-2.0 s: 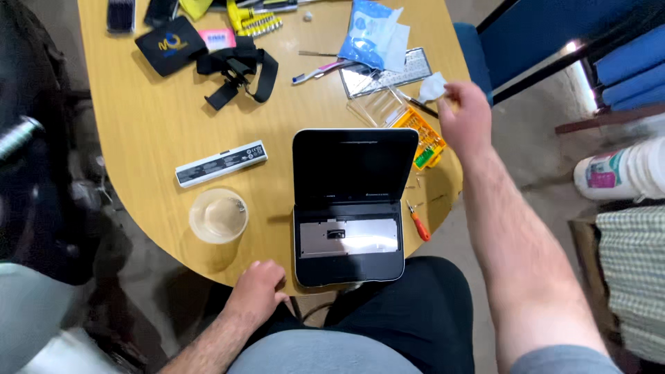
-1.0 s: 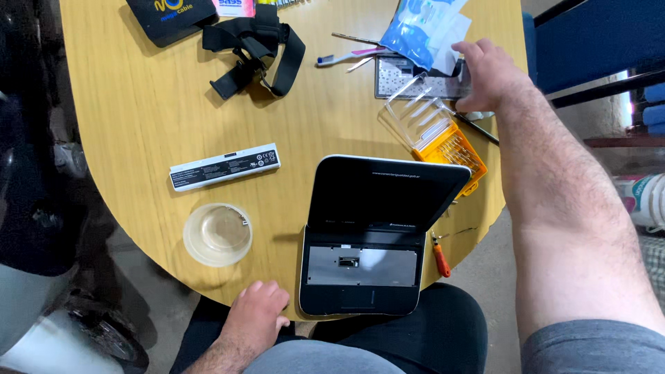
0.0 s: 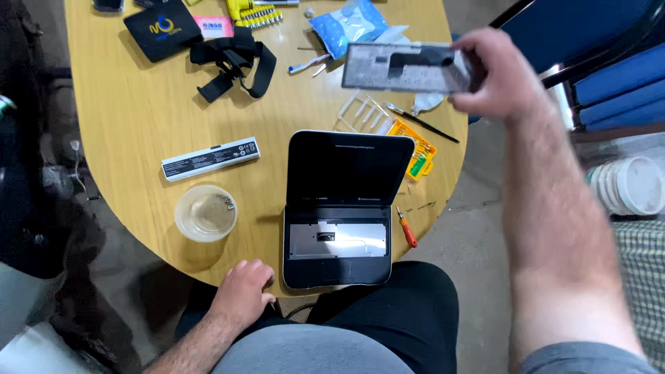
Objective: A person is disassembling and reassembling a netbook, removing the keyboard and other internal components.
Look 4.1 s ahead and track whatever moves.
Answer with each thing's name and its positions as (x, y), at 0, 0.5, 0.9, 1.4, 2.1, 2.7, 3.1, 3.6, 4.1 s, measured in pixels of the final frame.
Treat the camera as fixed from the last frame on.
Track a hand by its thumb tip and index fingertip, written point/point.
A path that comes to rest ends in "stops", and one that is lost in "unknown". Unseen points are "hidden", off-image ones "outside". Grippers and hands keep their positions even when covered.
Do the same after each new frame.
black netbook keyboard with silver back: (412, 69) (334, 271) (291, 326) (292, 349) (316, 333) (308, 288) (296, 264) (284, 258) (278, 258)
left hand: (275, 300)/(266, 289) (307, 327)/(288, 282) outside/(300, 287) outside/(308, 302) (305, 355)/(318, 292) (304, 326)/(309, 258) (294, 312)/(292, 249) (285, 302)/(278, 244) (280, 300)/(273, 242)
right hand: (455, 94)/(456, 51) (367, 314)/(381, 261) (332, 355)/(338, 308) (328, 361)/(326, 331) (324, 342)/(327, 333) (304, 308)/(306, 299) (343, 259)/(343, 231) (342, 250)/(342, 221) (340, 253)/(339, 222)

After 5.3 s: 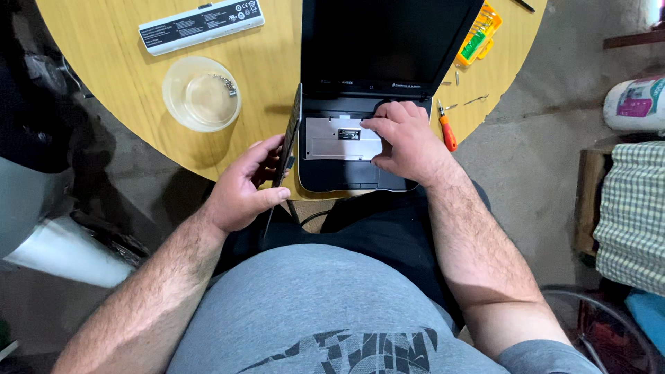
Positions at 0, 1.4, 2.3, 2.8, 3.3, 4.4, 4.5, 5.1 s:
black netbook keyboard with silver back: (288, 158) (287, 158) (265, 151) (272, 157) (291, 161) (326, 166) (325, 167) (346, 163)
silver metal cover plate: (359, 139) (359, 139) (368, 128) (459, 106) (518, 52) (470, 65) (470, 64) (484, 69)
left hand: (293, 197)/(288, 136) (286, 190)/(288, 139) (249, 166)/(289, 134) (258, 168)/(297, 141) (276, 167)/(320, 158) (308, 174)/(349, 170) (309, 172)/(351, 170) (341, 196)/(345, 138)
right hand: (374, 162)/(366, 125) (372, 165)/(368, 122) (386, 162)/(386, 113) (476, 159)/(415, 104) (486, 93)/(524, 70) (454, 83)/(484, 61) (458, 80)/(487, 61) (344, 173)/(366, 152)

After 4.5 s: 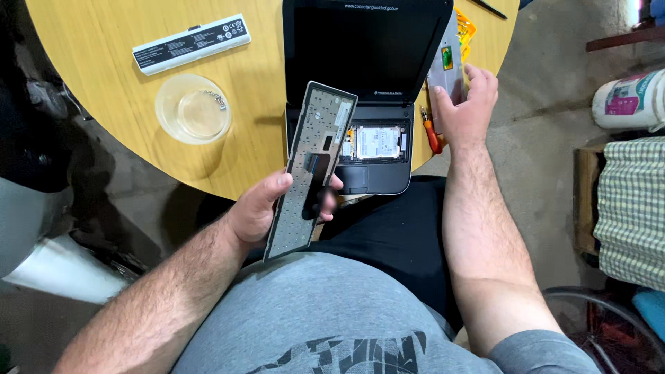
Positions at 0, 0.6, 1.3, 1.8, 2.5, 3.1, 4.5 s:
black netbook keyboard with silver back: (310, 171) (333, 168) (275, 167) (303, 174) (292, 152) (282, 161) (291, 185)
silver metal cover plate: (447, 71) (455, 73) (455, 73) (455, 73) (455, 73) (453, 69) (378, 166)
left hand: (293, 177)/(335, 174) (328, 200)/(330, 145) (298, 228)/(317, 156) (317, 231)/(317, 165) (309, 196)/(296, 143) (297, 186)/(294, 144) (302, 257)/(303, 166)
right hand: (438, 87)/(465, 67) (330, 178)/(349, 157) (341, 181)/(339, 166) (342, 189)/(338, 177) (461, 100)/(495, 76) (423, 107)/(468, 76) (394, 187)/(417, 137)

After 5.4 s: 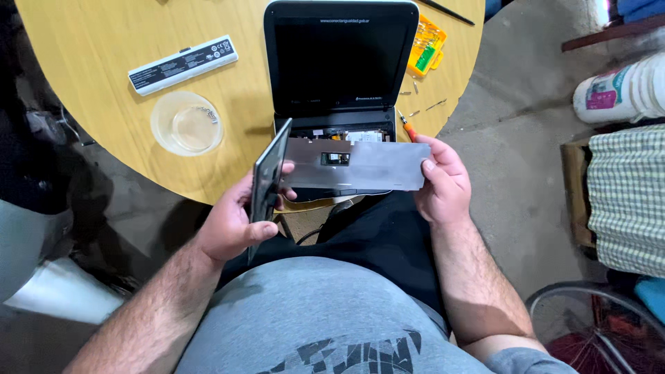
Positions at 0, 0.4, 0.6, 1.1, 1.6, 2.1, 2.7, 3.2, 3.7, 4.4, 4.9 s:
black netbook keyboard with silver back: (267, 187) (252, 187) (254, 189) (262, 175) (224, 188) (215, 182) (208, 178) stops
silver metal cover plate: (353, 165) (346, 166) (349, 165) (401, 131) (383, 144) (357, 146) (340, 145) (331, 143) (331, 142) (333, 143) (337, 143)
left hand: (279, 235)/(286, 168) (262, 235)/(276, 168) (266, 238)/(278, 171) (269, 207)/(244, 160) (246, 212)/(225, 156) (241, 214)/(228, 156) (280, 195)/(275, 166) (293, 172)/(288, 151) (289, 161)/(287, 151) (293, 169)/(290, 141) (297, 168)/(292, 136)
right hand: (426, 162)/(423, 135) (423, 176)/(425, 143) (416, 171)/(425, 145) (456, 148)/(466, 131) (441, 148)/(447, 132) (417, 145)/(421, 129) (400, 146)/(403, 132) (399, 144)/(401, 130) (395, 148)/(396, 132) (390, 161)/(392, 135) (390, 165)/(392, 144)

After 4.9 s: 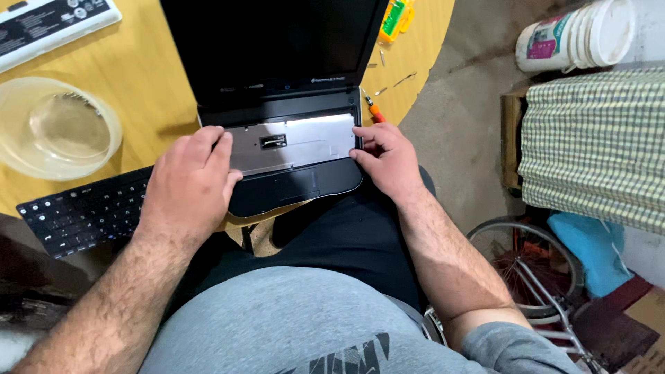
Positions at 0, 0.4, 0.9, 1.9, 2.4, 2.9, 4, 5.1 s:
left hand: (240, 173)/(227, 134) (240, 173)/(229, 138) (239, 178)/(233, 129) (237, 175)/(230, 128) (233, 163)/(236, 134) (244, 167)/(239, 131) (240, 169)/(235, 134) (256, 160)/(251, 141)
right hand: (353, 154)/(355, 130) (355, 157)/(354, 131) (353, 153)/(351, 117) (352, 149)/(349, 121) (336, 152)/(333, 114) (313, 156)/(305, 122) (309, 154)/(304, 128) (292, 156)/(296, 149)

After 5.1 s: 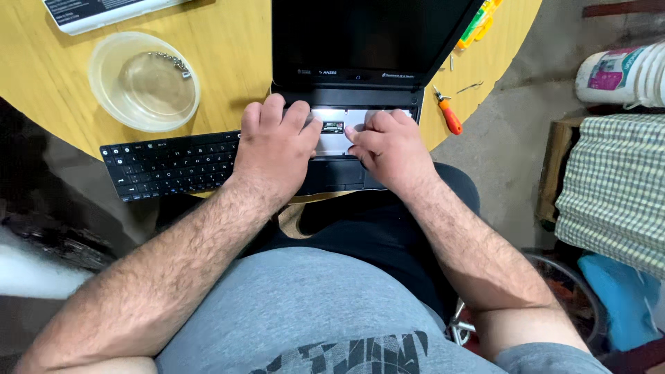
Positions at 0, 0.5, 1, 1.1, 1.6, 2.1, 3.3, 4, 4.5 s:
left hand: (314, 145)/(314, 126) (320, 149)/(319, 121) (304, 150)/(302, 125) (303, 145)/(301, 124) (296, 153)/(290, 113) (303, 141)/(299, 119) (300, 137)/(298, 113) (293, 119)/(297, 105) (293, 127)/(297, 115)
right hand: (347, 147)/(352, 141) (346, 149)/(347, 135) (366, 144)/(365, 127) (376, 148)/(374, 126) (386, 148)/(405, 109) (394, 136)/(413, 123) (386, 132)/(404, 112) (401, 119)/(404, 106) (399, 124)/(401, 112)

